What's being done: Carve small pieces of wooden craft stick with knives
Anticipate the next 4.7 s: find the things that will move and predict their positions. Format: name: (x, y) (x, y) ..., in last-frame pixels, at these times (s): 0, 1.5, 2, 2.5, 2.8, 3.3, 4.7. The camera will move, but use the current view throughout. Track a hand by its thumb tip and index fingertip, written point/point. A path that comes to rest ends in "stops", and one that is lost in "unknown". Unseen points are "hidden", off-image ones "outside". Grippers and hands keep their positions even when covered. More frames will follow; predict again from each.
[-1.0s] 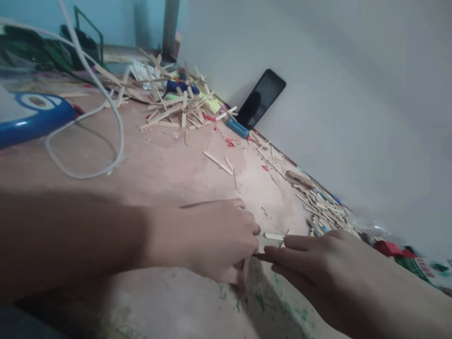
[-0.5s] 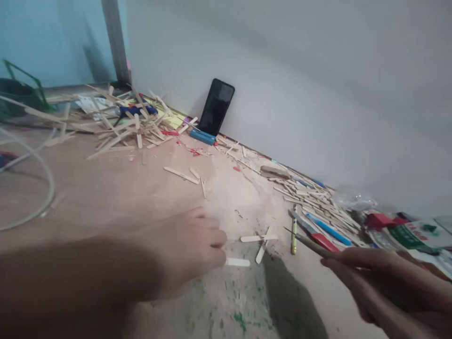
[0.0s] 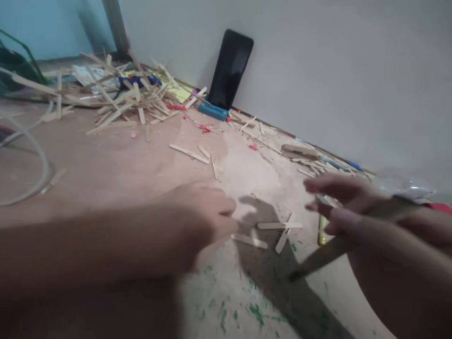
slim craft knife: (346, 240) hidden (249, 225) (250, 231) (251, 233) (248, 229) (251, 229)
wooden craft stick: (249, 241) (240, 229) (240, 230) (243, 231) (242, 229) stops

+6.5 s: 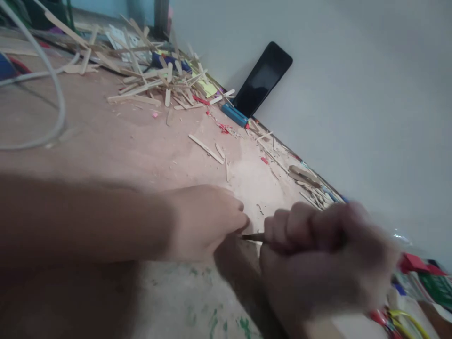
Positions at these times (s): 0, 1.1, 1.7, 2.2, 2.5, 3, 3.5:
wooden craft stick: hidden (241, 238) (252, 244) hidden hidden hidden (246, 257)
left hand: (212, 231)/(223, 242) (218, 232)/(219, 240) (214, 236)/(224, 241) (217, 251)/(222, 250) (216, 246)/(222, 248) (217, 250)/(220, 249) (212, 246)/(218, 249)

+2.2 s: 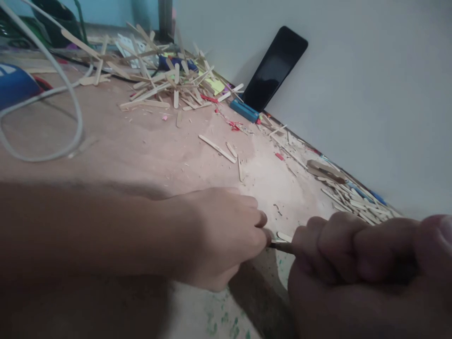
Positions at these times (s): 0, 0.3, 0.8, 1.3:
right hand: (392, 207)/(402, 293) (375, 199)/(401, 282) (344, 188)/(348, 236) (328, 196)/(344, 231)

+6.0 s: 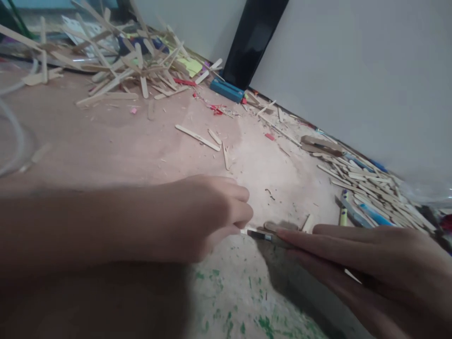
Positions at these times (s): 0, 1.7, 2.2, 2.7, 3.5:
slim craft knife: (281, 242) (279, 250) hidden hidden (273, 236)
right hand: (288, 260)/(265, 260) (281, 266)/(268, 275) unknown

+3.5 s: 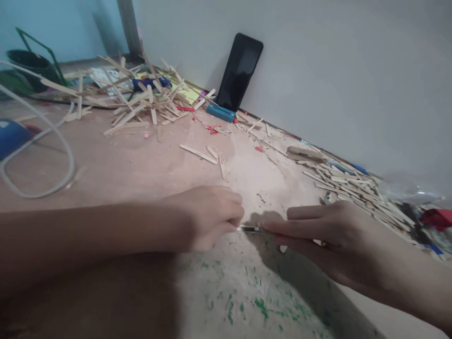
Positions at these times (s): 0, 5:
wooden craft stick: (245, 228) (258, 296)
left hand: (233, 226)/(227, 235) (259, 338)/(273, 276)

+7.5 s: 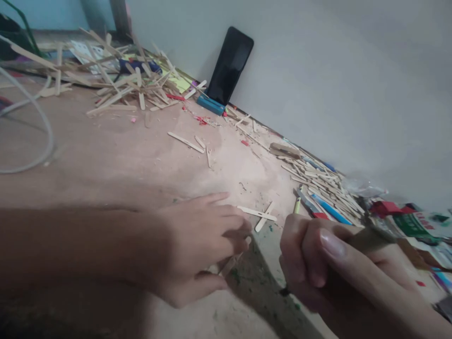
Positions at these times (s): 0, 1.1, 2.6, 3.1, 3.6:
slim craft knife: (346, 250) (349, 252) hidden hidden (287, 256)
wooden craft stick: (233, 259) (245, 255) (243, 268) (243, 266) (246, 269)
left hand: (226, 275)/(239, 257) (221, 243)/(214, 257) (218, 246)/(217, 259) (215, 252)/(219, 264) (228, 249)/(224, 266)
right hand: (310, 225)/(324, 291) (371, 229)/(347, 283) unknown

